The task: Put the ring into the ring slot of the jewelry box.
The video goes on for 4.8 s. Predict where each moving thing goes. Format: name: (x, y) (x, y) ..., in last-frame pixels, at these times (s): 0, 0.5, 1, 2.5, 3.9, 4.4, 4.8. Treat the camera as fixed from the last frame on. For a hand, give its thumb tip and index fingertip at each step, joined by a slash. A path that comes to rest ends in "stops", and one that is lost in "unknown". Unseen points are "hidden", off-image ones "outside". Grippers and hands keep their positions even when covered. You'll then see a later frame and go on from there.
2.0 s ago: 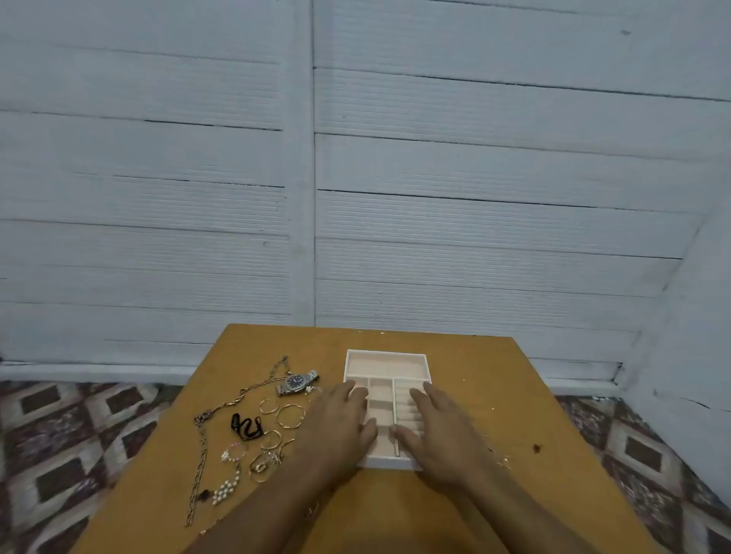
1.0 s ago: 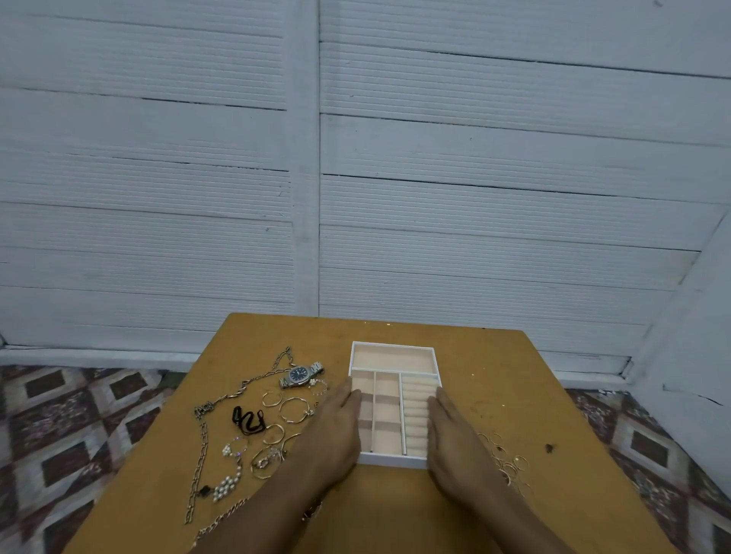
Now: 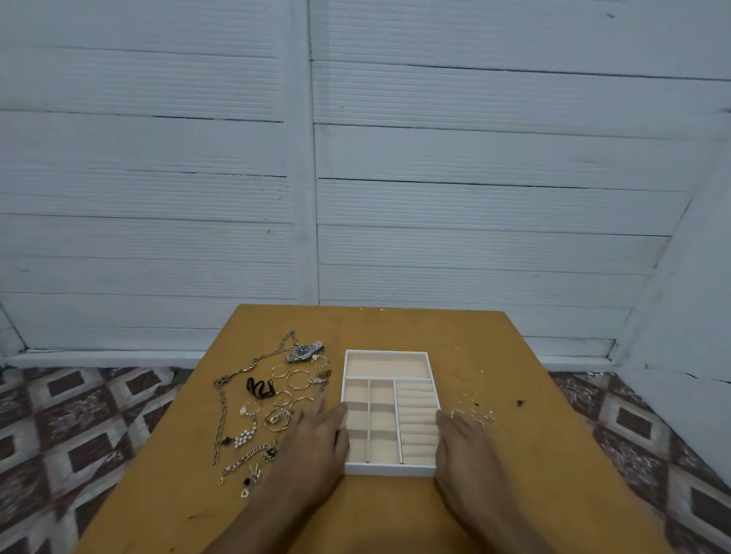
white jewelry box tray: (391, 410) (388, 438) (393, 461) stops
thin metal ring: hidden hidden hidden hidden (462, 418) (392, 414) (399, 422)
thin silver ring: hidden hidden hidden hidden (480, 450) (453, 439) (453, 439)
left hand: (344, 420)/(346, 393) (341, 457)/(339, 419) (344, 493)/(335, 441) (463, 429)/(457, 421) (463, 418)/(453, 421) (382, 408)/(390, 407) (392, 412)/(395, 419)
right hand: (450, 441)/(436, 418) (447, 467)/(439, 431) (456, 503)/(449, 457) (483, 446)/(490, 442) (483, 445)/(488, 446) (454, 434)/(458, 436) (456, 436)/(458, 440)

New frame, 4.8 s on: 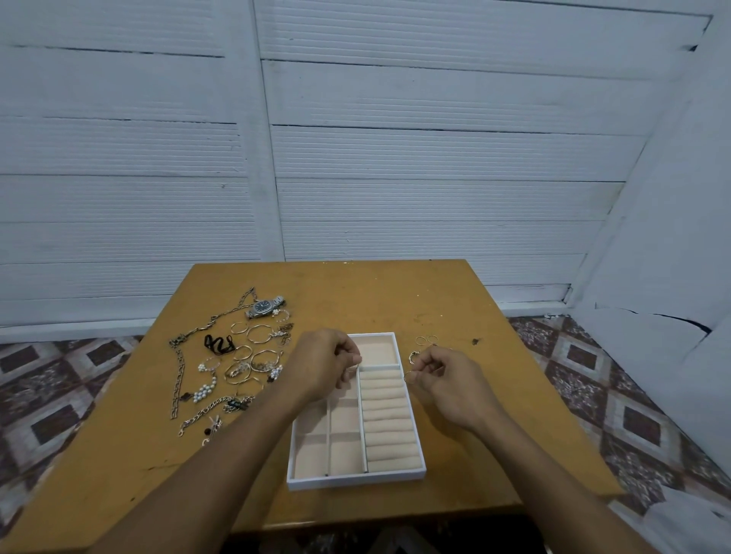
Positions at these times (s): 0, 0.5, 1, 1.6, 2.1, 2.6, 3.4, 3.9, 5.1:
thin metal ring: (358, 366) (360, 364) (367, 370) (368, 375) (368, 378) (369, 377) hidden hidden hidden
thin silver ring: (409, 377) (405, 378) (405, 381) (404, 384) (398, 378) (388, 373) (377, 375) (374, 377) hidden
left hand: (351, 356)/(353, 363) (357, 353)/(356, 362) (364, 363)/(364, 364) (366, 367)/(372, 364) (353, 380)/(377, 364) (350, 382)/(379, 360) (345, 372)/(358, 367) (346, 371)/(358, 364) (423, 366)/(411, 358)
right hand: (412, 373)/(413, 377) (408, 371)/(411, 376) (407, 375)/(410, 379) (406, 378)/(409, 381) (401, 373)/(402, 376) (391, 370)/(391, 375) (386, 367)/(377, 369) (384, 367)/(372, 372) (455, 371)/(453, 363)

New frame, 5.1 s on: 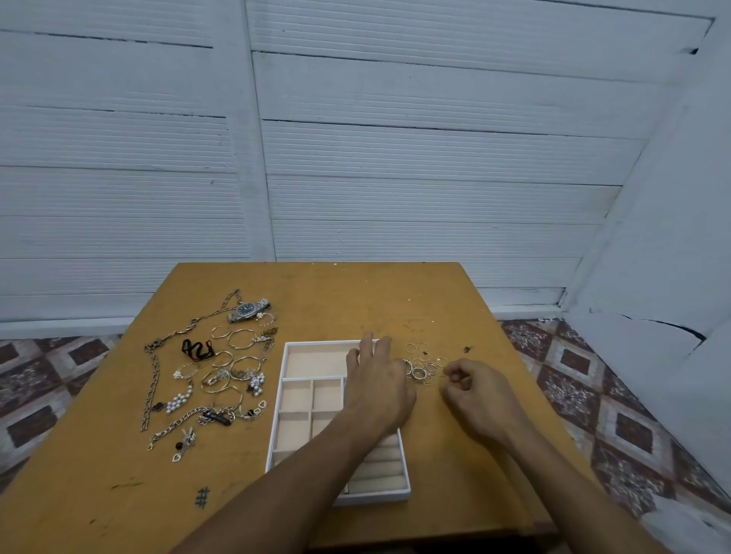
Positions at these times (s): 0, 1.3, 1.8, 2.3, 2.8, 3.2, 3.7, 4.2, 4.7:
thin metal ring: hidden (392, 374) (345, 382) (349, 386) (351, 388) (351, 388) (352, 392) (352, 396) (352, 399)
thin metal ring: hidden (442, 380) (400, 369) (381, 378) (379, 384) stops
left hand: (411, 376)/(399, 366) (394, 367)/(387, 369) (344, 378)/(343, 381) (348, 382)/(351, 383) (349, 381)/(353, 384) (348, 381)/(352, 385) (350, 382)/(353, 384) (352, 386)/(353, 386) (341, 387)/(360, 383)
right hand: (445, 382)/(443, 372) (443, 381)/(447, 382) (408, 375)/(398, 376) (390, 373)/(378, 375) (385, 378)/(374, 378) (383, 377)/(372, 378) (390, 384)/(371, 386) (398, 381)/(384, 376) (407, 381)/(390, 376)

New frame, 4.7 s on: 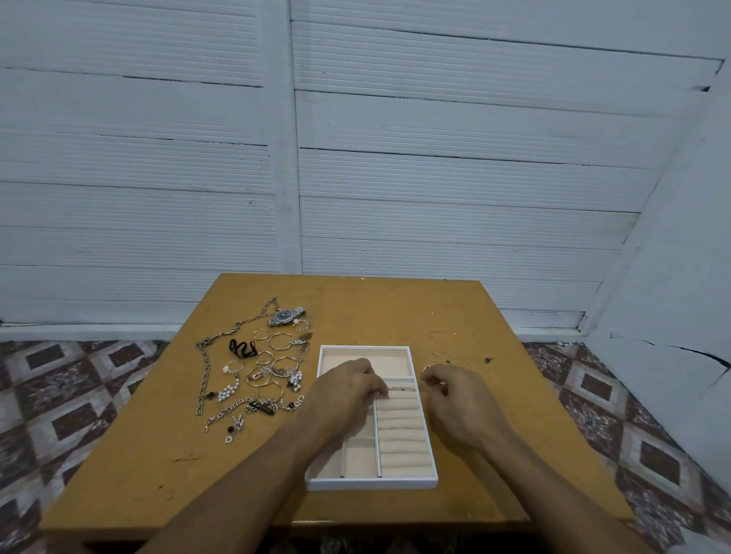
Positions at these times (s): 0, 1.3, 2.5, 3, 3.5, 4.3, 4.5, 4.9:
thin metal ring: hidden hidden (439, 358) (407, 360) (380, 385) (394, 394) (395, 395) (399, 398)
thin silver ring: hidden hidden (465, 366) (459, 372) (427, 390) (426, 397) stops
left hand: (374, 386)/(390, 383) (439, 349)/(434, 341) (442, 357)/(439, 349) (410, 350)/(411, 351) (382, 375)/(384, 374) (392, 388)/(397, 386) (383, 394)/(399, 388) (383, 402)/(407, 390)
right hand: (434, 382)/(418, 378) (470, 365)/(462, 361) (466, 363)/(471, 364) (462, 367)/(460, 369) (432, 384)/(428, 384) (432, 393)/(426, 395) stops

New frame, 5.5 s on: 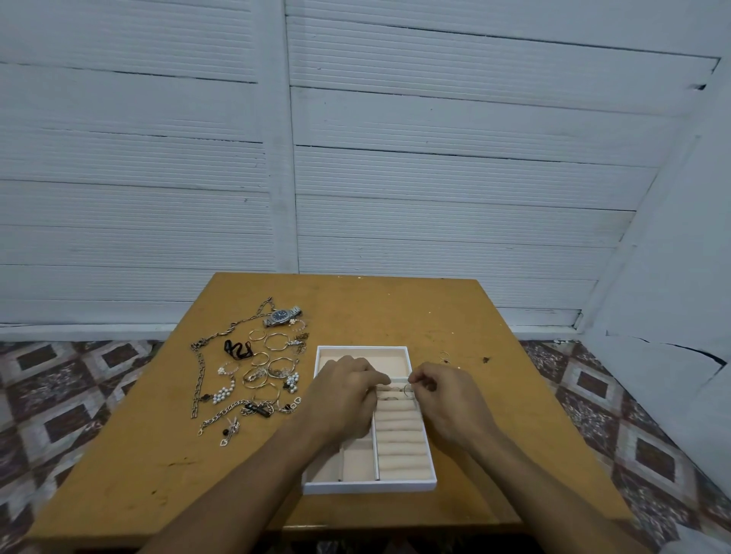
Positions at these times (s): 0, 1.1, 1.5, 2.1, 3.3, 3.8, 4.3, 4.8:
thin gold ring: hidden hidden hidden (437, 365) (421, 348) (379, 371) (381, 401) (382, 405)
thin metal ring: hidden hidden hidden (451, 370) (448, 373) (419, 385) (407, 395) (407, 399)
left hand: (373, 387)/(388, 377) (378, 382)/(390, 369) (399, 381)/(407, 374) (438, 358)/(436, 355) (432, 354)/(427, 350) (388, 375)/(387, 370) (386, 389)/(385, 383) (382, 398)/(390, 396)
right hand: (416, 380)/(407, 383) (418, 404)/(398, 400) (457, 380)/(438, 371) (451, 371)/(449, 371) (457, 372)/(451, 373) (426, 384)/(417, 383) (421, 393)/(410, 394) (419, 396)/(408, 397)

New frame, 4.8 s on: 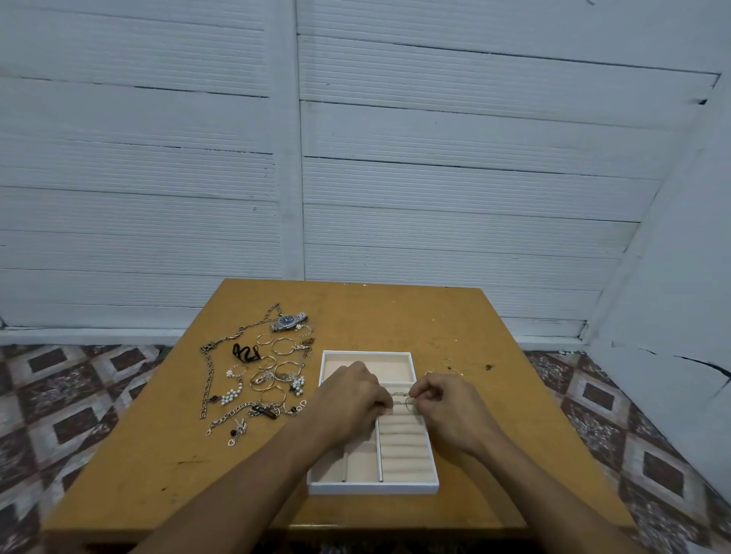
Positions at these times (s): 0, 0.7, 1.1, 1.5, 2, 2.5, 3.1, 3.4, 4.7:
thin metal ring: (410, 403) (405, 406) (402, 409) (396, 410) (395, 412) (395, 415) hidden hidden hidden
left hand: (386, 402)/(393, 401) (365, 443)/(382, 418) (364, 413)/(386, 381) (355, 406)/(371, 383) (362, 400)/(378, 375) (371, 402)/(383, 380) (431, 376)/(432, 366) (448, 355)/(448, 348) (437, 347)/(438, 347)
right hand: (422, 401)/(411, 401) (414, 402)/(404, 402) (413, 402)/(401, 403) (404, 402)/(391, 404) (407, 410)/(393, 406) (407, 423)/(394, 419) (467, 383)/(459, 367) (465, 378)/(462, 371) (459, 376)/(458, 377)

